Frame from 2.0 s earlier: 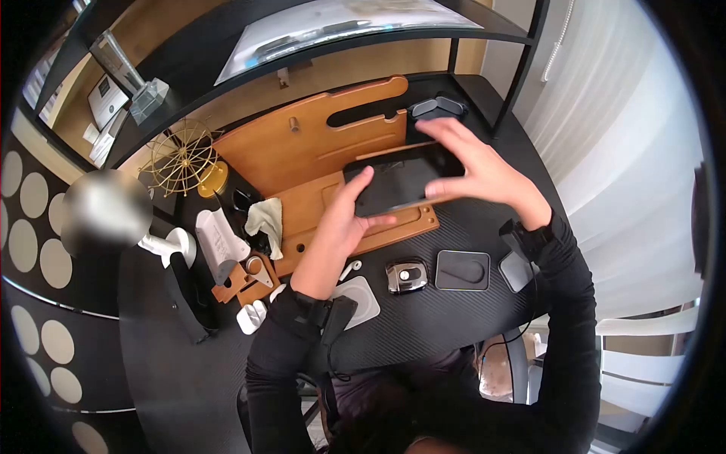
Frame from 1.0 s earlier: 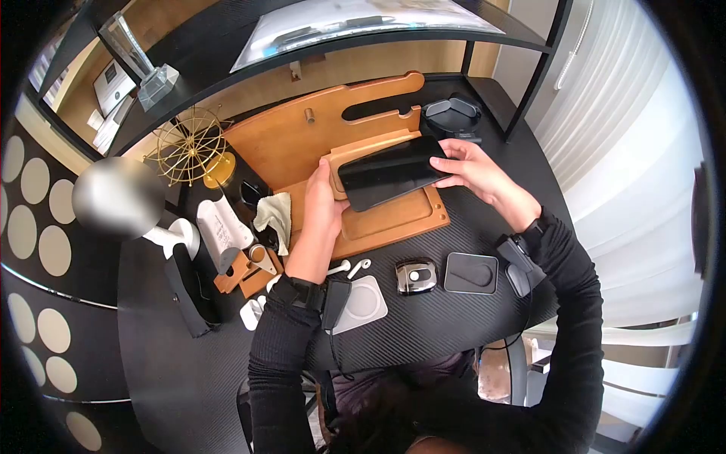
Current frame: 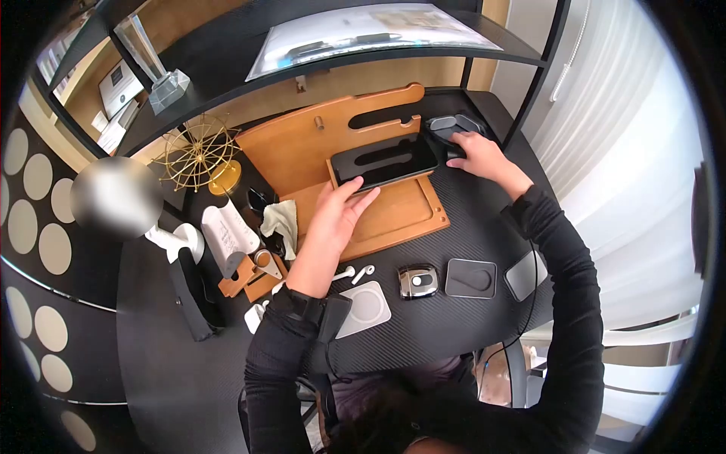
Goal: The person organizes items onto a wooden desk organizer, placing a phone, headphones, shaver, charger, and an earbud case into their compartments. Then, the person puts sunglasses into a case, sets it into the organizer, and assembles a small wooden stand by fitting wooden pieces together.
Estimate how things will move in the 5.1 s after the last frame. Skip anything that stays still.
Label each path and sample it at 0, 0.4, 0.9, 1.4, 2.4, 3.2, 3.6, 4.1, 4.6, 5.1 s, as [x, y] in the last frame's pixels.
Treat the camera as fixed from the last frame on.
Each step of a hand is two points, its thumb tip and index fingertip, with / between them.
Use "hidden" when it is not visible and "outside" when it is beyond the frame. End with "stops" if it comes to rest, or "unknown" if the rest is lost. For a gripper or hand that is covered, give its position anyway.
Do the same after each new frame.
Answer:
black headphones: [454, 128] [422, 92] [421, 109] stops
gray tin lid: [525, 276] [525, 276] [525, 276] [494, 268] [388, 196] [395, 190] stops
compact silver and black shaver: [417, 281] [417, 281] [417, 281] [417, 281] [419, 282] [409, 221] [417, 209] [416, 218] [415, 211] [416, 207]
white magnetic charger: [362, 309] [362, 309] [362, 309] [362, 309] [362, 309] [362, 309] [362, 306] [375, 250] [381, 220] [373, 221]
left hand: [355, 179]/[356, 170] [363, 192]/[361, 186] [398, 239]/[397, 214] [413, 308]/[424, 257] [412, 305]/[422, 262] [421, 242]/[400, 212] [359, 332]/[364, 285] [372, 278]/[369, 237] [384, 244]/[373, 212] [347, 294]/[346, 268]
right hand: [451, 165]/[451, 140] [446, 140]/[436, 104] [474, 171]/[463, 136] [491, 301]/[491, 249] [411, 206]/[392, 193] [418, 232]/[417, 216] [437, 216]/[429, 207] [422, 229]/[409, 201] [423, 228]/[408, 189] [408, 260]/[378, 234]

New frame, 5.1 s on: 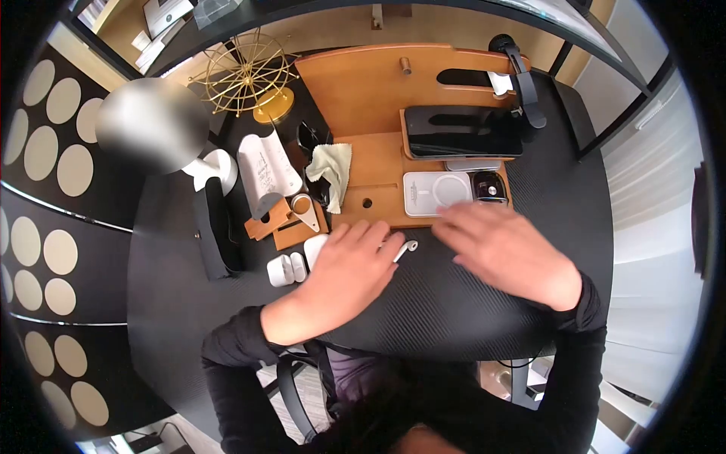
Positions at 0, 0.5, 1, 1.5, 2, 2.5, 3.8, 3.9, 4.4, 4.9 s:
white earbud: [407, 249] [387, 245] [387, 252] [383, 303] hidden hidden hidden hidden hidden hidden
white oblong earbud case: [287, 269] [292, 270] [326, 284] [368, 289] [368, 291] [368, 288] [362, 295] [362, 294] [367, 301] [402, 278]
white rounded earbud case: [314, 249] [314, 249] [314, 249] [314, 249] [314, 249] [314, 249] [314, 249] [314, 249] [314, 249] [358, 278]
left hand: [391, 271]/[398, 241] [308, 286]/[299, 237] [337, 309]/[314, 270] [374, 317]/[365, 272] [375, 316]/[366, 276] [374, 316]/[366, 274] [364, 323]/[375, 268] [363, 323]/[372, 265] [371, 325]/[351, 278] [351, 300]/[369, 254]
right hand: [469, 251]/[446, 214] [417, 263]/[398, 247] [411, 270]/[408, 264] [401, 309]/[386, 301] [380, 312]/[366, 296] [392, 299]/[380, 290] [389, 317]/[376, 305] [387, 321]/[371, 307] [378, 317]/[343, 294] [411, 281]/[418, 265]

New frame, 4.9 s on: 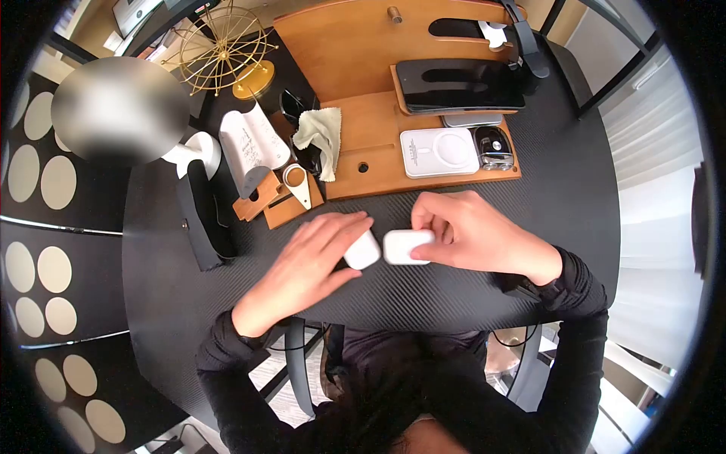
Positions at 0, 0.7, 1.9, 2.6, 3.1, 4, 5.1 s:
white oblong earbud case: [408, 246] [375, 212] hidden hidden hidden hidden hidden
white rounded earbud case: [361, 250] [361, 211] [414, 119] [421, 121] stops
black leather sunglasses case: [204, 217] [204, 217] [204, 217] [204, 217] [204, 217] [209, 216] [226, 175]
black sunglasses: [294, 112] [294, 112] [294, 112] [294, 112] [294, 112] [291, 109] [195, 137]
left hand: [355, 276]/[370, 222] [373, 242]/[363, 172] [417, 123]/[401, 84] [420, 174]/[372, 91] [214, 197]/[190, 166] [210, 233]/[183, 196] [223, 213]/[156, 181]
right hand: [420, 248]/[426, 229] [411, 263]/[424, 247] [427, 258]/[427, 255] [457, 258]/[458, 250] [479, 191]/[481, 173] [307, 154]/[300, 135] [227, 201]/[209, 173]

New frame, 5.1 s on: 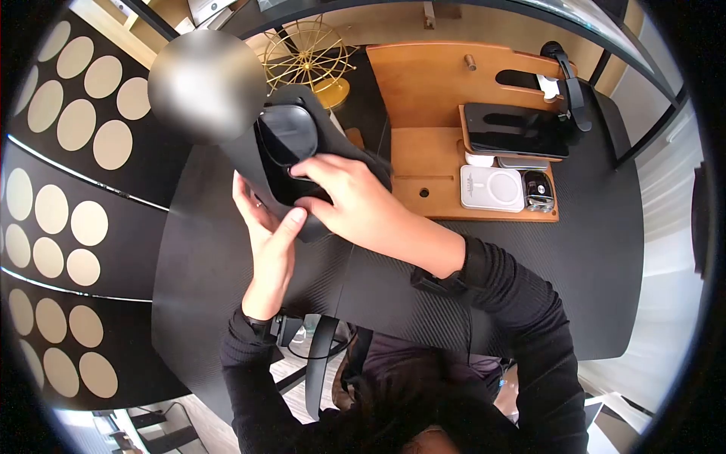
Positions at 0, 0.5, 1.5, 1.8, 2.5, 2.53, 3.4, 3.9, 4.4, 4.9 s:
black leather sunglasses case: [301, 176] [291, 187] [338, 216] [339, 218] [337, 210] [336, 211] [351, 227] [364, 222] [414, 176] [420, 120]
black sunglasses: [288, 136] [294, 188] hidden hidden hidden hidden hidden hidden hidden hidden
pale green cleaning cloth: hidden hidden [378, 272] [372, 255] hidden hidden hidden hidden hidden hidden
left hand: [298, 209]/[235, 166] [303, 238]/[279, 175] [320, 216]/[348, 202] [309, 213]/[344, 195] [346, 249]/[367, 223] [345, 246]/[364, 222] [342, 264]/[376, 240] [382, 267]/[380, 231] [319, 165]/[313, 155] [329, 126]/[301, 114]
right hand: [307, 199]/[295, 170] [335, 228]/[321, 220] [377, 276]/[366, 246] [385, 261]/[378, 243] [387, 250]/[387, 235] [386, 255]/[383, 236] [386, 286]/[383, 271] [373, 252]/[384, 247] [420, 158]/[418, 117] [421, 102]/[422, 71]

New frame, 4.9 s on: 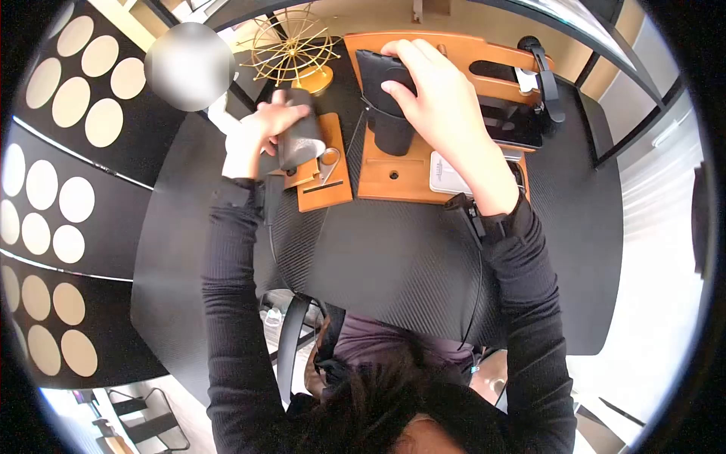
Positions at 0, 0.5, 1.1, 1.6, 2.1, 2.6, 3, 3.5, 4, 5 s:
black leather sunglasses case: [388, 102] [398, 89] [383, 56] [368, 52] stops
gray glasses case with white lining: [297, 129] [287, 99] [392, 104] [389, 111] [394, 103] stops
small notched wooden piece: [299, 175] [299, 175] [299, 175] [299, 175] [273, 180] [278, 164] [284, 164] [293, 167] [306, 177] [301, 180]
teardrop-shaped metal ring tool: [328, 162] [328, 162] [328, 162] [328, 162] [328, 162] [328, 174] [384, 148] [438, 56] [439, 58] [441, 61]
left hand: [308, 109]/[284, 98] [307, 105]/[270, 83] [421, 133]/[381, 87] [360, 153]/[343, 94] [264, 198]/[275, 173] [278, 181]/[289, 141] [279, 181]/[291, 141] [284, 189]/[297, 146] [290, 182]/[320, 164] [294, 155]/[292, 144]
right hand: [390, 85]/[391, 57] [395, 70]/[395, 44] [400, 59]/[399, 37] [384, 103]/[367, 68] [367, 113]/[340, 77] [337, 168]/[330, 165] [386, 139]/[380, 126] [443, 45]/[445, 40] [365, 123]/[358, 98] [323, 177]/[334, 176]

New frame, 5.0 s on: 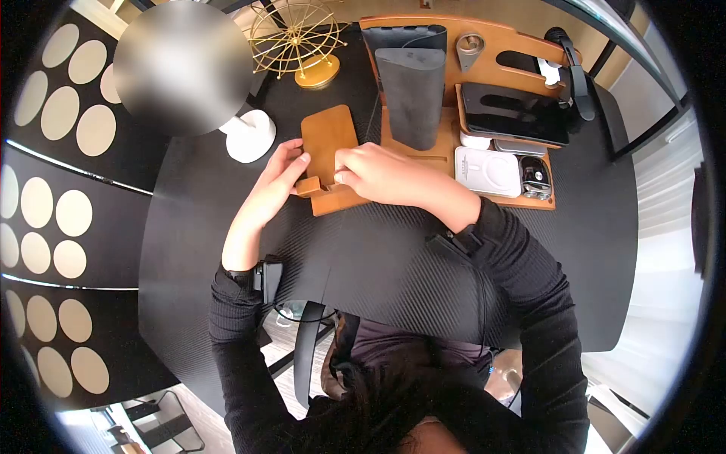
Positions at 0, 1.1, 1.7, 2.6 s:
small notched wooden piece: [318, 186] [325, 175] [340, 175] [422, 160]
slotted wooden board: [334, 155] [331, 149] [324, 145] [405, 122]
left hand: [304, 155]/[299, 142] [317, 174]/[302, 135] [321, 186]/[298, 131] [393, 176]/[375, 97]
right hand: [339, 179]/[350, 177] [337, 177]/[339, 165] [346, 171]/[340, 165] [448, 194]/[445, 181]

